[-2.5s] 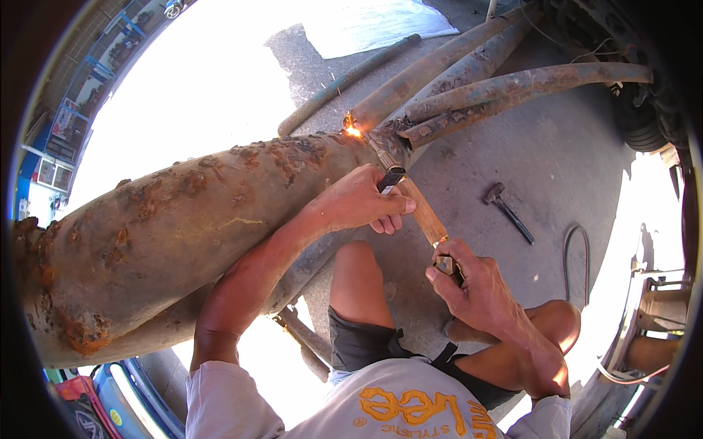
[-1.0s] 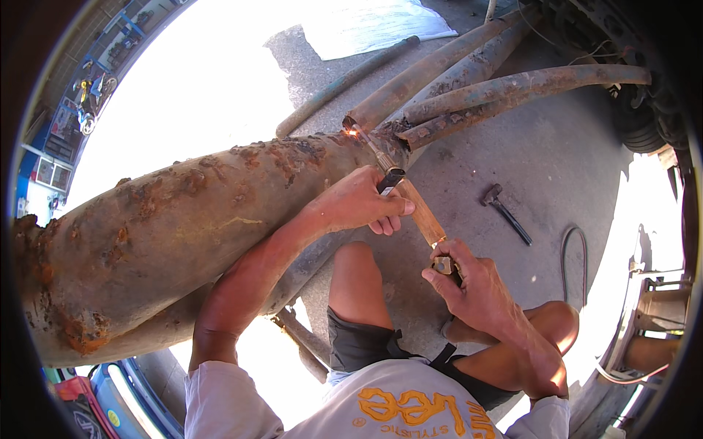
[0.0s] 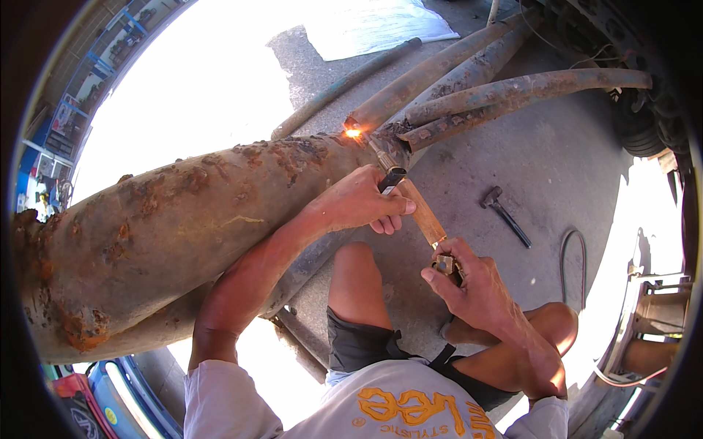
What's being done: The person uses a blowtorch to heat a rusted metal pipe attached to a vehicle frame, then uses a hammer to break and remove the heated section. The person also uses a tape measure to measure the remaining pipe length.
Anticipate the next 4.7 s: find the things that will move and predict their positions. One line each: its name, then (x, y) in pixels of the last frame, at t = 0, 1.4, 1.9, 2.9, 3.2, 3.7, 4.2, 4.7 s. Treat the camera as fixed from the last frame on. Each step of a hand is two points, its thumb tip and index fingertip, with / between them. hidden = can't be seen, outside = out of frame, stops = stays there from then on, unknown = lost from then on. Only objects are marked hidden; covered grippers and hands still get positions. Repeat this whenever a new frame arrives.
brass cutting torch with hose: (425, 219) (423, 219) (431, 218) (659, 213) (633, 260) (601, 245) (580, 255) (576, 246)
small black lighter: (391, 181) (391, 180) (389, 180) (337, 180) (338, 165) (227, 189) (209, 218) (193, 247)
left hand: (417, 206)/(396, 214) (416, 206)/(395, 213) (413, 205)/(396, 213) (383, 225)/(387, 224) (385, 202)/(385, 206) (241, 152)/(231, 125) (153, 204)/(142, 174) (174, 198)/(159, 160)
right hand: (428, 274)/(440, 251) (437, 276)/(438, 252) (434, 276)/(437, 254) (596, 253)/(632, 213) (615, 269)/(615, 259) (575, 261)/(572, 261) (551, 274)/(558, 277) (502, 242)/(508, 230)

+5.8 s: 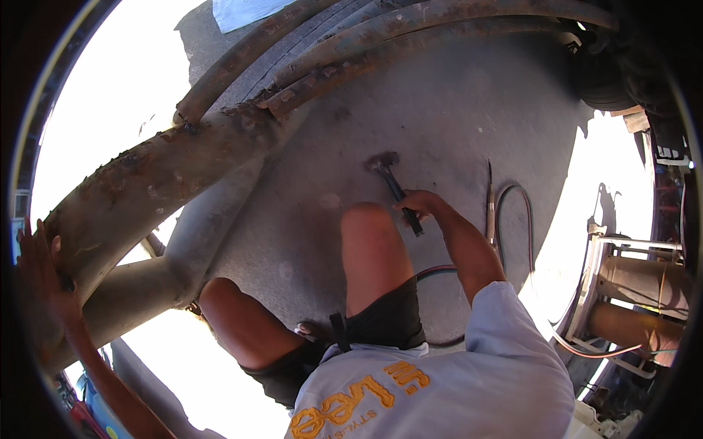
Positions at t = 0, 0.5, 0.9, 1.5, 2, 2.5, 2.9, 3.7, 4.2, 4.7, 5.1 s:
ball-peen hammer with dark handle: (395, 190) (397, 187) (421, 157) (391, 110) (111, 126) (201, 143) (189, 158) (308, 168) (195, 164) (222, 154) (242, 163)
small black lighter: (67, 284) (65, 281) (70, 272) (83, 262) (83, 248) (84, 248) (84, 247) (77, 279) (76, 286) (79, 282) (77, 279)
left hand: (50, 250)/(41, 223) (50, 248)/(42, 223) (53, 239)/(43, 216) (65, 230)/(48, 212) (65, 224)/(47, 211) (65, 225)/(48, 213) (64, 225)/(47, 207) (64, 234)/(38, 213) stops
right hand: (393, 208)/(401, 205) (393, 197)/(397, 202) (408, 146)/(413, 151) (386, 137)/(394, 148) (156, 147)/(202, 149) (206, 139)/(235, 158) (242, 147)/(270, 170) (349, 133)/(337, 172) (216, 143)/(226, 174) (251, 161)/(257, 184) (256, 131)/(258, 171)

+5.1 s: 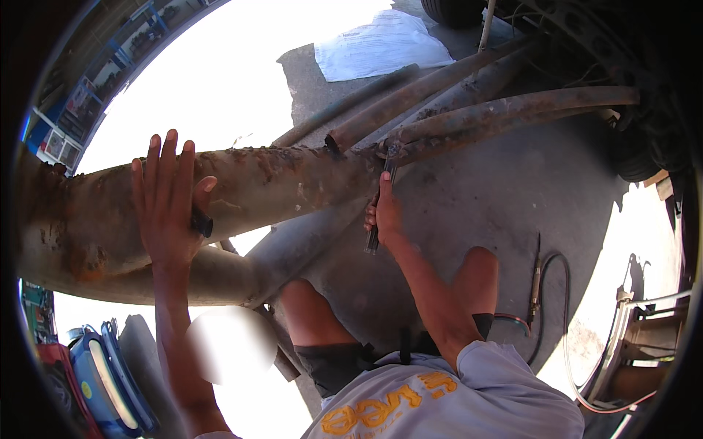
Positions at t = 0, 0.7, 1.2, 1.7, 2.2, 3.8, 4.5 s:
ball-peen hammer with dark handle: (383, 192) (450, 226) (350, 205) (439, 233) (417, 231) (380, 213) (294, 75)
small black lighter: (201, 223) (201, 228) (196, 226) (198, 235) (193, 232) (204, 229) (225, 213)
left hand: (205, 177)/(191, 142) (204, 184)/(192, 150) (197, 185)/(191, 155) (199, 188)/(190, 161) (197, 184)/(192, 156) stops
right hand: (387, 173)/(379, 205) (461, 218)/(448, 223) (361, 183)/(354, 199) (443, 224)/(428, 221) (431, 219)/(420, 230) (368, 231)/(378, 232) (304, 73)/(322, 62)

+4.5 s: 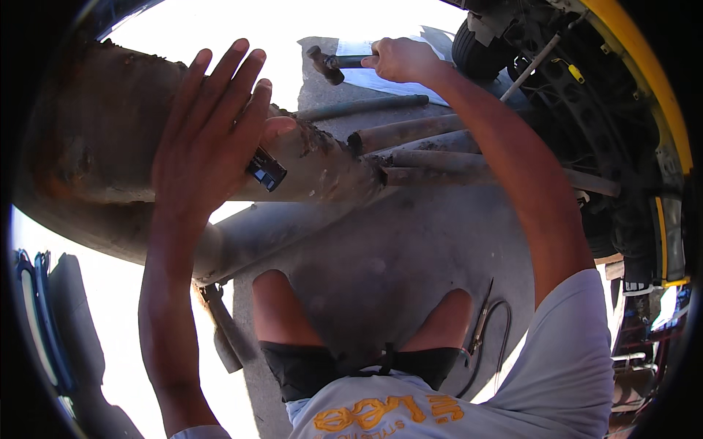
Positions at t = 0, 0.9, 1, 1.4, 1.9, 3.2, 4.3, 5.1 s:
ball-peen hammer with dark handle: (354, 61) (390, 107) (392, 110) (414, 92) (387, 254) (373, 210) (395, 219) (369, 118)
small black lighter: (265, 169) (271, 169) (270, 167) (260, 172) (235, 172) (239, 178) (242, 168) (261, 167)
left hand: (270, 125)/(263, 86) (283, 124)/(263, 90) (279, 124)/(261, 89) (268, 125)/(256, 91) (256, 125)/(243, 95) (261, 128)/(244, 104) (262, 124)/(242, 100) (267, 122)/(252, 97)
right hand: (367, 64)/(383, 62) (392, 110)/(403, 102) (393, 113)/(403, 104) (420, 103)/(423, 109) (398, 248)/(381, 259) (373, 208)/(370, 216) (388, 210)/(387, 221) (382, 117)/(379, 114)

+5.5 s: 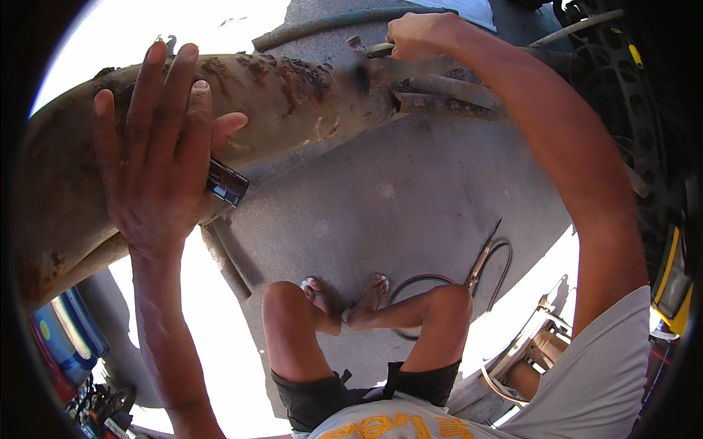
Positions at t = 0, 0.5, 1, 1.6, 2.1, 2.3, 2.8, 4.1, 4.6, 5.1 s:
ball-peen hammer with dark handle: (384, 49) (418, 42) (470, 280) (485, 132) (403, 35) (366, 6) hidden (421, 50) (465, 258) (449, 268)
small black lighter: (225, 183) (213, 202) (204, 209) (387, 328) (390, 302) (390, 301) (382, 303) hidden (357, 304) (390, 307)
left hand: (224, 116)/(202, 90) (213, 134)/(191, 95) (220, 155)/(204, 93) (375, 327)/(374, 312) (384, 302)/(374, 299) (384, 302)/(372, 297) (385, 308)/(369, 299) (372, 304)/(346, 295) (353, 302)/(345, 301) (414, 326)/(388, 304)
right hand: (403, 52)/(399, 47) (427, 66)/(435, 53) (465, 290)/(472, 289) (487, 152)/(492, 145) outside (375, 7)/(375, 4) outside (438, 68)/(443, 60) (457, 262)/(457, 268) (449, 287)/(451, 269)

